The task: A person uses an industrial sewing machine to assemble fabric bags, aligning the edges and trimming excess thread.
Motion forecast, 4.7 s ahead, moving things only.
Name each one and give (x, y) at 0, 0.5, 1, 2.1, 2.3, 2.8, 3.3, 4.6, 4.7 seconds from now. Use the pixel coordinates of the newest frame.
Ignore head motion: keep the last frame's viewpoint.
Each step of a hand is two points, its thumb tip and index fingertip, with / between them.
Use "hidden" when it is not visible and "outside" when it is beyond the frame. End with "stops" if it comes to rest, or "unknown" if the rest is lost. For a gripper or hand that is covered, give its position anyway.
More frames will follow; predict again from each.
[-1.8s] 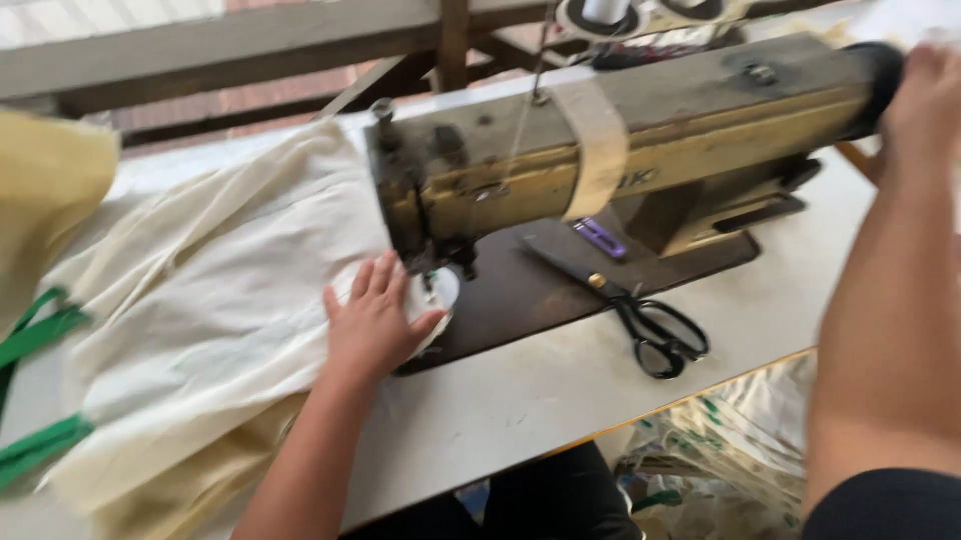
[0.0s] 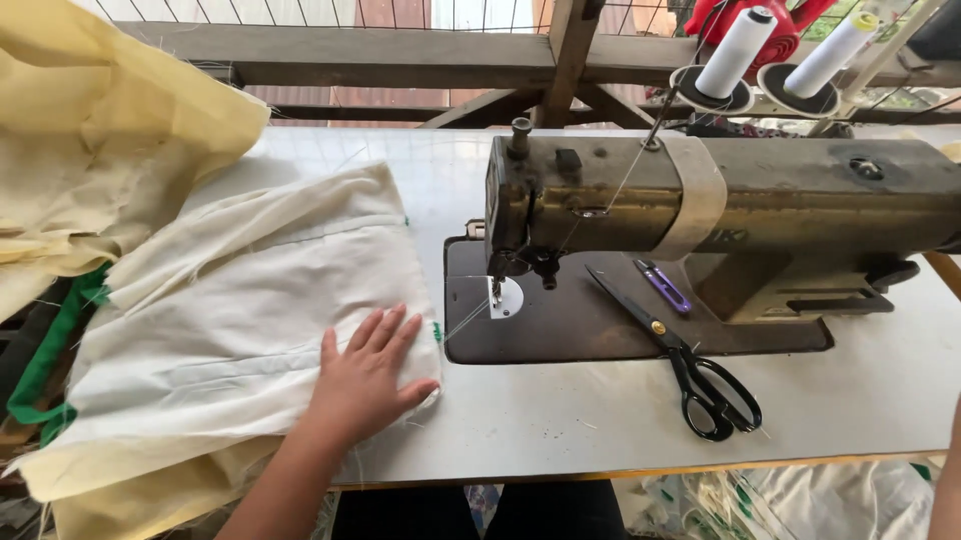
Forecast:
white and cream fabric bag with green handles: (248, 322) (273, 318) (298, 329) (214, 354) (218, 350) (224, 340) (253, 340) (233, 333) (240, 342)
large black-handled scissors: (676, 348) (676, 348) (676, 348) (642, 473) (510, 502) (440, 450) (644, 483) (540, 422) (651, 432)
left hand: (438, 380)/(420, 319) (433, 399)/(438, 340) (432, 452)/(448, 387) (371, 465)/(379, 389) (367, 455)/(379, 388) (361, 465)/(378, 387) (182, 464)/(196, 411) (269, 521)/(262, 427) (124, 514)/(129, 423)

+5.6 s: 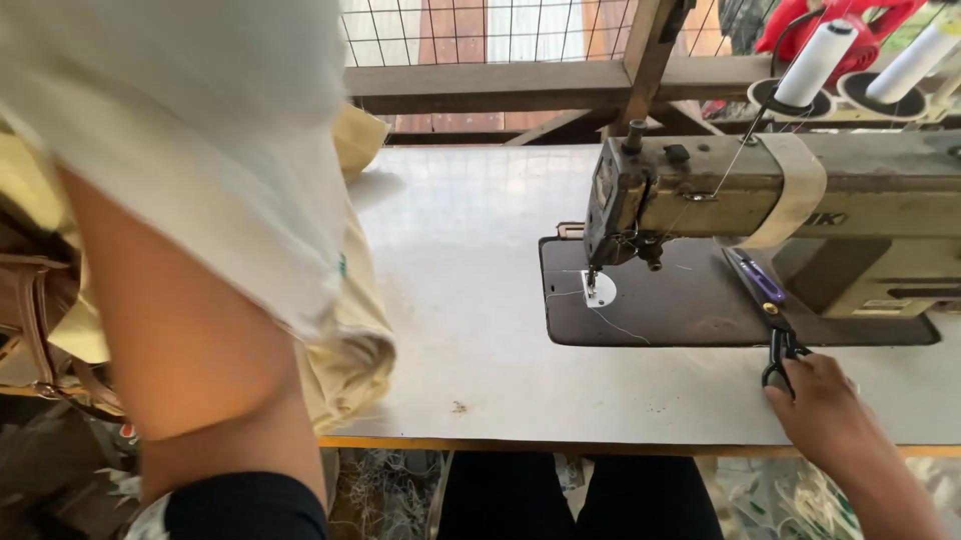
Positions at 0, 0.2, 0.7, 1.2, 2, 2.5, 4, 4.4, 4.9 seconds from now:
white and cream fabric bag with green handles: (461, 319) (491, 319) (460, 380) (432, 385) (432, 385) (432, 372) (455, 365) (469, 364) (454, 358)
large black-handled scissors: (776, 322) (787, 351) (778, 333) stops
right hand: (772, 385)/(783, 376) (808, 402)/(804, 371) (622, 349)/(605, 333) (477, 301)/(471, 294) (505, 298)/(495, 286) (511, 284)/(502, 276) (548, 276)/(539, 271) stops

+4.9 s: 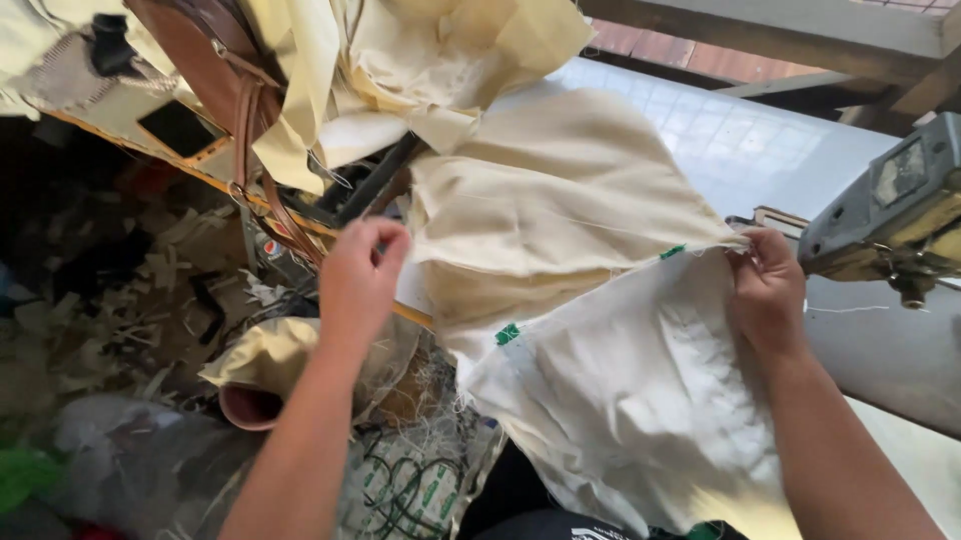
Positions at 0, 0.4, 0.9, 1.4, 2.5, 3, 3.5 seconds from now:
white and cream fabric bag with green handles: (593, 300) (591, 300) (592, 307) (582, 313) (674, 408) (567, 314) (508, 176)
left hand: (415, 248)/(410, 240) (435, 267)/(434, 247) (462, 382)/(474, 364) (434, 362)/(429, 349) (386, 328)/(401, 305) unknown
right hand: (738, 250)/(732, 242) (730, 249)/(725, 242) (729, 248)/(722, 242) (719, 239)/(719, 233) outside (825, 282)/(821, 269) (925, 410)/(934, 315)

